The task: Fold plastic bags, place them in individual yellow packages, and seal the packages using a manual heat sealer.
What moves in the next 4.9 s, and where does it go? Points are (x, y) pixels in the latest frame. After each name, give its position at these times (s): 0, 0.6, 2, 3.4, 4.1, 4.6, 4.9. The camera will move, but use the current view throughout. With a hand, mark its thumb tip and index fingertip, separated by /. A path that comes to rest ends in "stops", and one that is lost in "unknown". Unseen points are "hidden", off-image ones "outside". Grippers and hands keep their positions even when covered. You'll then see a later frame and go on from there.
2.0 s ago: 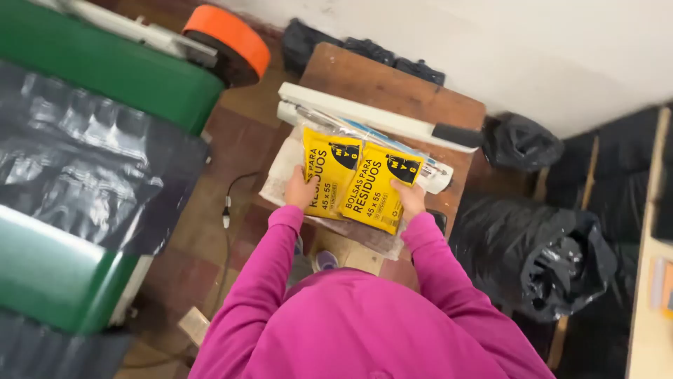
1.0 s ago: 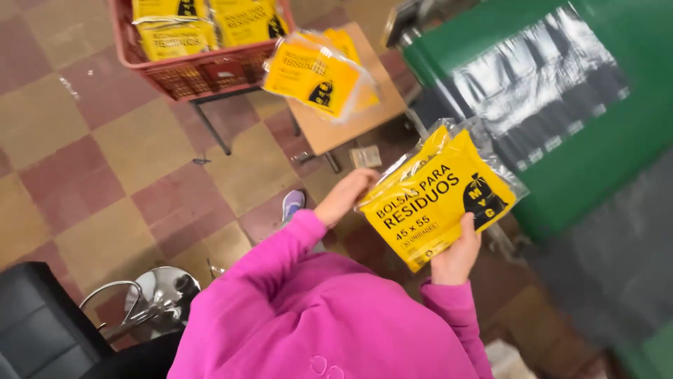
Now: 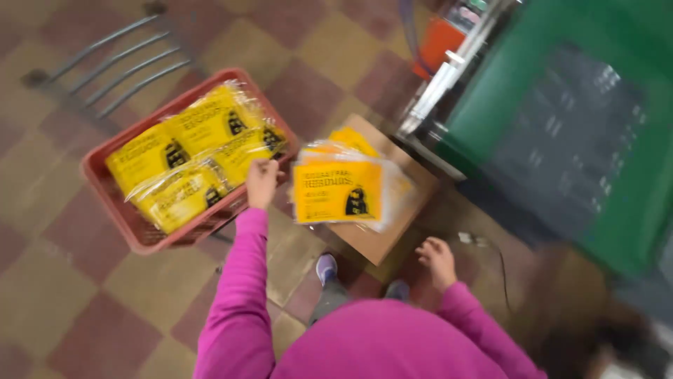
black plastic bag stack: (563, 147) (550, 149) (575, 116) (577, 142) (572, 166) (573, 161) (573, 161)
black plastic bag stack: outside outside outside outside outside (654, 231) outside
left hand: (271, 161)/(268, 161) (451, 172)/(454, 166) (533, 92)/(528, 85) (508, 147)/(511, 143) (583, 135)/(569, 123) (671, 280)/outside outside
right hand: (426, 244)/(428, 236) (534, 236)/(531, 229) (619, 100)/(629, 94) (562, 168)/(586, 142) (606, 222)/(592, 215) (634, 310)/(631, 300) outside

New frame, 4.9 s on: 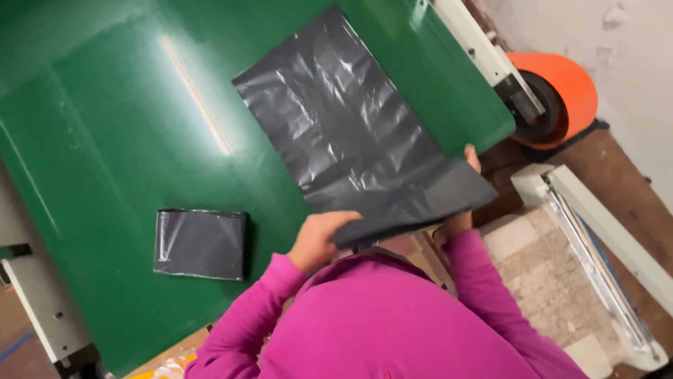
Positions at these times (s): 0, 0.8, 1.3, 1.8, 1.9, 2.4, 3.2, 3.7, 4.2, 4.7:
black plastic bag stack: (352, 137) (333, 131) (340, 144) (349, 149) (350, 148) (356, 160) (378, 148) (308, 189) (343, 149) (334, 165)
left hand: (345, 228)/(355, 210) (278, 150)/(274, 156) (283, 151)/(279, 168) (334, 149)/(315, 124) (356, 158)/(333, 126) (340, 225)/(315, 177) (347, 142)/(317, 131) (249, 284)/(230, 280) outside outside
right hand: (435, 174)/(442, 156) (323, 45)/(314, 5) (355, 78)/(345, 68) (380, 172)/(382, 155) (352, 167)/(349, 145) (377, 135)/(391, 94) (408, 162)/(407, 156) (308, 183)/(309, 168) (324, 170)/(336, 164) (318, 183)/(320, 175)

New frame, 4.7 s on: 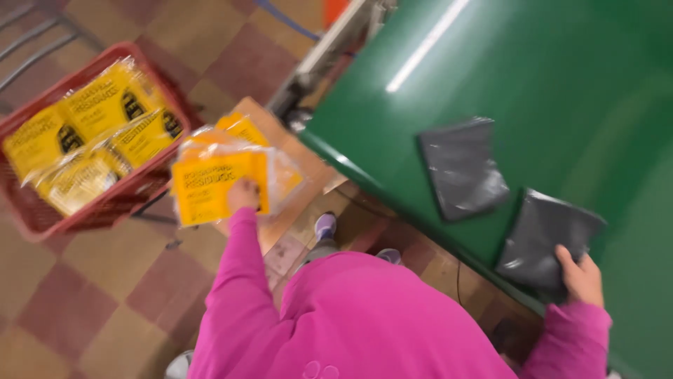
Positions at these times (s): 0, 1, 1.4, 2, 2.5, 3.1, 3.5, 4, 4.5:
black plastic bag stack: (463, 168) (463, 168) (463, 168) (463, 168) (463, 168) (463, 168) (463, 168) (481, 177) (462, 183)
black plastic bag stack: (547, 242) (573, 305) (551, 278) (549, 262) (547, 263) (532, 260) (604, 236) hidden hidden
yellow printed package: (223, 186) (567, 186) (584, 193) (577, 180) (572, 190) (558, 192) (591, 204) (568, 229) (568, 229)
left hand: (253, 182)/(251, 183) (573, 237)/(573, 230) (596, 258)/(597, 245) (549, 224)/(535, 207) (568, 243)/(572, 231) (519, 215)/(520, 210) (568, 220)/(563, 214) (496, 155)/(491, 140) (256, 180)/(245, 173)
right hand: (561, 247)/(560, 243) (599, 323)/(594, 308) (575, 285)/(576, 270) (596, 256)/(585, 249) (571, 250)/(574, 240) (581, 250)/(573, 258) (653, 253)/(657, 265) (517, 197)/(556, 170) (471, 184)/(475, 181)

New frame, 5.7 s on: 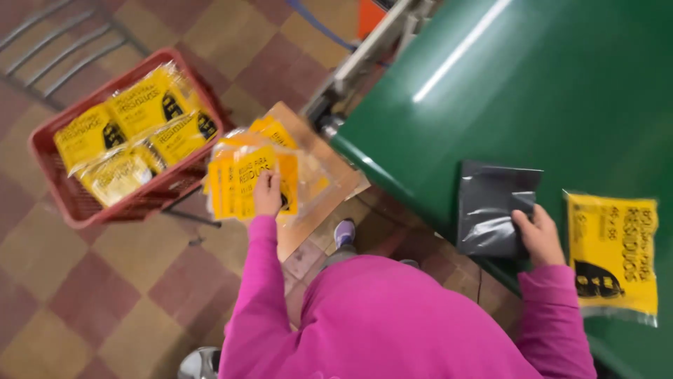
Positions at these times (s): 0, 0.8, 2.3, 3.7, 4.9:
black plastic bag stack: (497, 210) (502, 245) (472, 255) hidden hidden
yellow printed package: (612, 255) (612, 255) (612, 255) hidden outside
yellow printed package: (263, 181) (511, 148) (485, 203) (598, 247) outside
left hand: (277, 174)/(276, 175) (499, 181)/(496, 175) (443, 227)/(442, 221) (637, 303)/(661, 258) outside
right hand: (515, 212)/(516, 204) (536, 260)/(537, 247) (528, 258)/(522, 267) (634, 306)/(631, 307) outside

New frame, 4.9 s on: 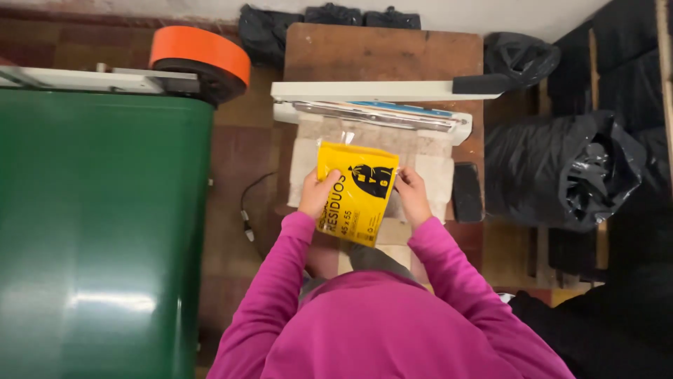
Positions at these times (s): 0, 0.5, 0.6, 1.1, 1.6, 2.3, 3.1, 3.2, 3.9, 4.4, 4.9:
yellow printed package: (352, 198) (359, 152) (352, 148) (353, 137) (345, 126) (345, 132) (327, 144) (330, 143) (330, 148) stops
yellow printed package: (357, 192) (404, 170) (404, 163) (410, 152) (410, 151) (410, 155) (405, 157) stops
white heat sealer arm with black handle: (386, 89) (386, 89) (386, 89) (386, 89) (386, 89) (383, 95) (363, 105) (357, 105) (361, 102) (363, 100) (366, 97)
left hand: (337, 171)/(339, 164) (325, 121)/(319, 127) (320, 116)/(314, 123) (320, 111)/(305, 109) (374, 135)/(352, 108) (424, 161)/(414, 128) (368, 125)/(344, 110) (363, 127)/(331, 112) (357, 152)/(315, 141) (431, 150)/(410, 120) (436, 158)/(409, 126)
right hand: (393, 176)/(391, 169) (430, 143)/(428, 142) (435, 138)/(433, 135) (412, 138)/(421, 113) (386, 147)/(390, 113) (420, 70)/(431, 69) (409, 98)/(418, 92) (410, 99)/(417, 92) (409, 100)/(418, 95) (409, 98)/(417, 95) (410, 93)/(419, 91)

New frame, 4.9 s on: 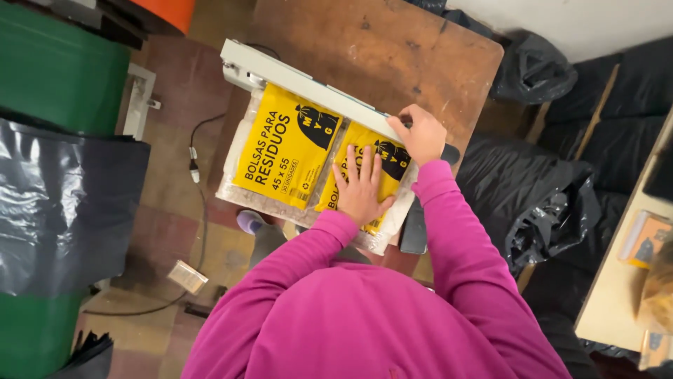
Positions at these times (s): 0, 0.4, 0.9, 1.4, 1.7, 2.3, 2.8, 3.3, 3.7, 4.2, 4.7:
yellow printed package: (287, 145) (287, 145) (287, 145) (288, 146) (287, 146) (297, 143) (286, 163) (94, 298) outside outside outside
yellow printed package: (365, 177) (364, 176) (367, 178) (363, 179) (363, 179) (369, 182) (351, 168) (187, 283) outside outside outside
white heat sealer arm with black handle: (339, 102) (343, 99) (344, 102) (351, 106) (355, 112) (358, 98) (358, 98) (358, 98) hidden hidden hidden
left hand: (393, 199)/(376, 154) (387, 206)/(369, 162) (369, 212)/(359, 172) (299, 145)/(253, 120) (296, 146)/(254, 128) (290, 149)/(267, 145) (265, 179)/(250, 170) outside outside outside outside
right hand: (390, 118)/(401, 117) (389, 116)/(401, 116) (390, 116)/(401, 117) (392, 120)/(404, 120) (393, 121)/(404, 121) (426, 167)/(420, 168) (359, 172)/(363, 161) (190, 290)/(178, 266) outside outside outside

